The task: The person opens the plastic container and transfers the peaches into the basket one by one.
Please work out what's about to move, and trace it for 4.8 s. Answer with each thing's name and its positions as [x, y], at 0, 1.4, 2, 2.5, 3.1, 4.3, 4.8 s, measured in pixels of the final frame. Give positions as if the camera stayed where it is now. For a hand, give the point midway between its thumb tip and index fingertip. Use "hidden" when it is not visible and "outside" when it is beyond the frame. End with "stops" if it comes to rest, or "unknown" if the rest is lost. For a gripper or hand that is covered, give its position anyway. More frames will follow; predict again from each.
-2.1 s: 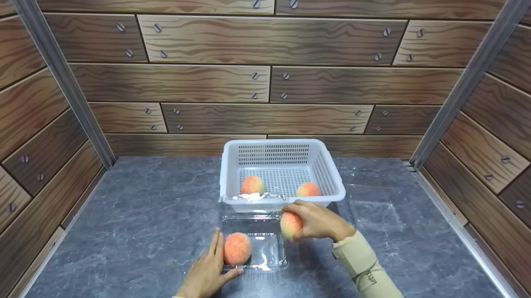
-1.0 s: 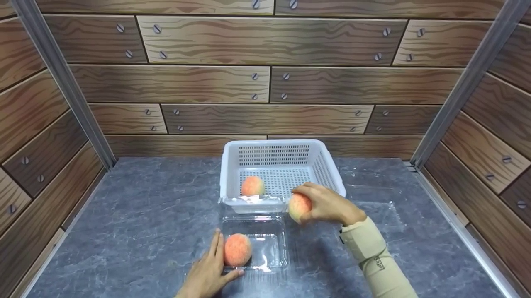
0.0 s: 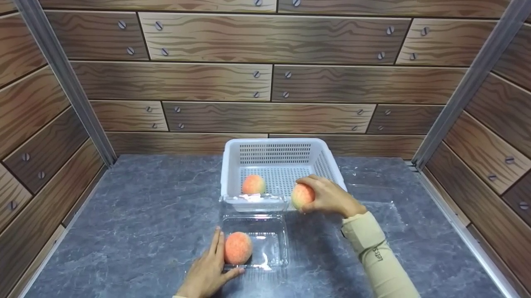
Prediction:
orange and yellow peach: [304, 196] [305, 182] [301, 181] [296, 182] [291, 184] [287, 186] [287, 185]
right hand: [305, 198] [307, 184] [305, 183] [299, 185] [295, 185] stops

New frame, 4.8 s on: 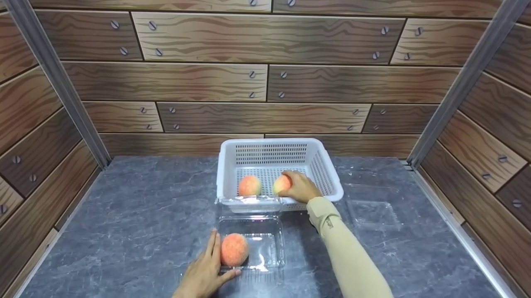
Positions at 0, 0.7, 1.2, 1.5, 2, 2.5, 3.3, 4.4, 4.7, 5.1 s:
orange and yellow peach: [283, 185] [283, 186] [283, 186] [279, 189] [272, 190] stops

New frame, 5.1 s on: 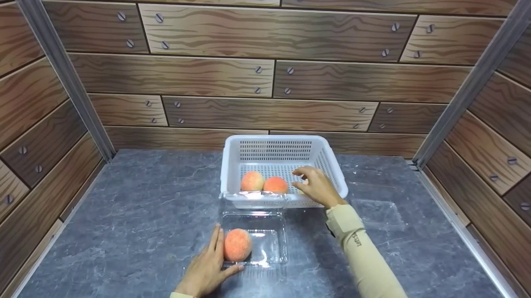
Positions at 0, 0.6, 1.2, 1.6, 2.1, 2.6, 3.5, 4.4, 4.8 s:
right hand: [299, 182] [302, 184] [303, 189] [304, 191] [304, 194] [305, 198] [303, 206] [297, 214] [290, 219]

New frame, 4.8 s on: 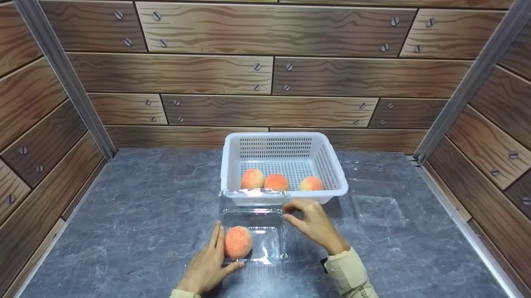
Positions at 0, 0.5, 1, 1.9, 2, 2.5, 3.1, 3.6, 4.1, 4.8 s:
right hand: [290, 216] [282, 220] [273, 223] [261, 227] [261, 228] [255, 234] [248, 243] [245, 248] stops

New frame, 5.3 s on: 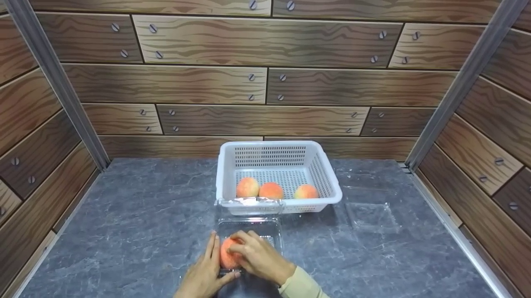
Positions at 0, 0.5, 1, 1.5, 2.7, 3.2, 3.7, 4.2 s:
orange-pink peach: [233, 252] [234, 252] [236, 252] [241, 252] [245, 247] [248, 238] [251, 236] [254, 238]
right hand: [240, 256] [237, 257] [236, 257] [245, 252] [250, 248] [253, 239] [257, 237] [262, 239]

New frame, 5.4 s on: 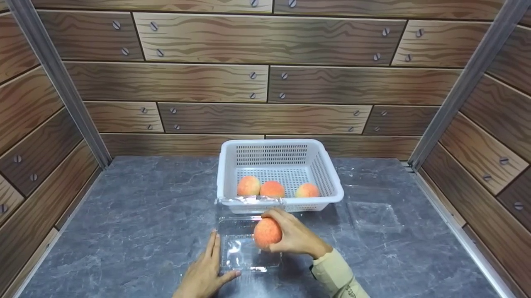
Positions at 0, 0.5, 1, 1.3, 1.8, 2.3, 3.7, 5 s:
orange-pink peach: [268, 234] [276, 235] [284, 232] [289, 228] [295, 221] [298, 214] [300, 200] [299, 182]
right hand: [272, 234] [276, 236] [286, 232] [289, 228] [297, 221] [300, 214] [302, 199] [302, 183]

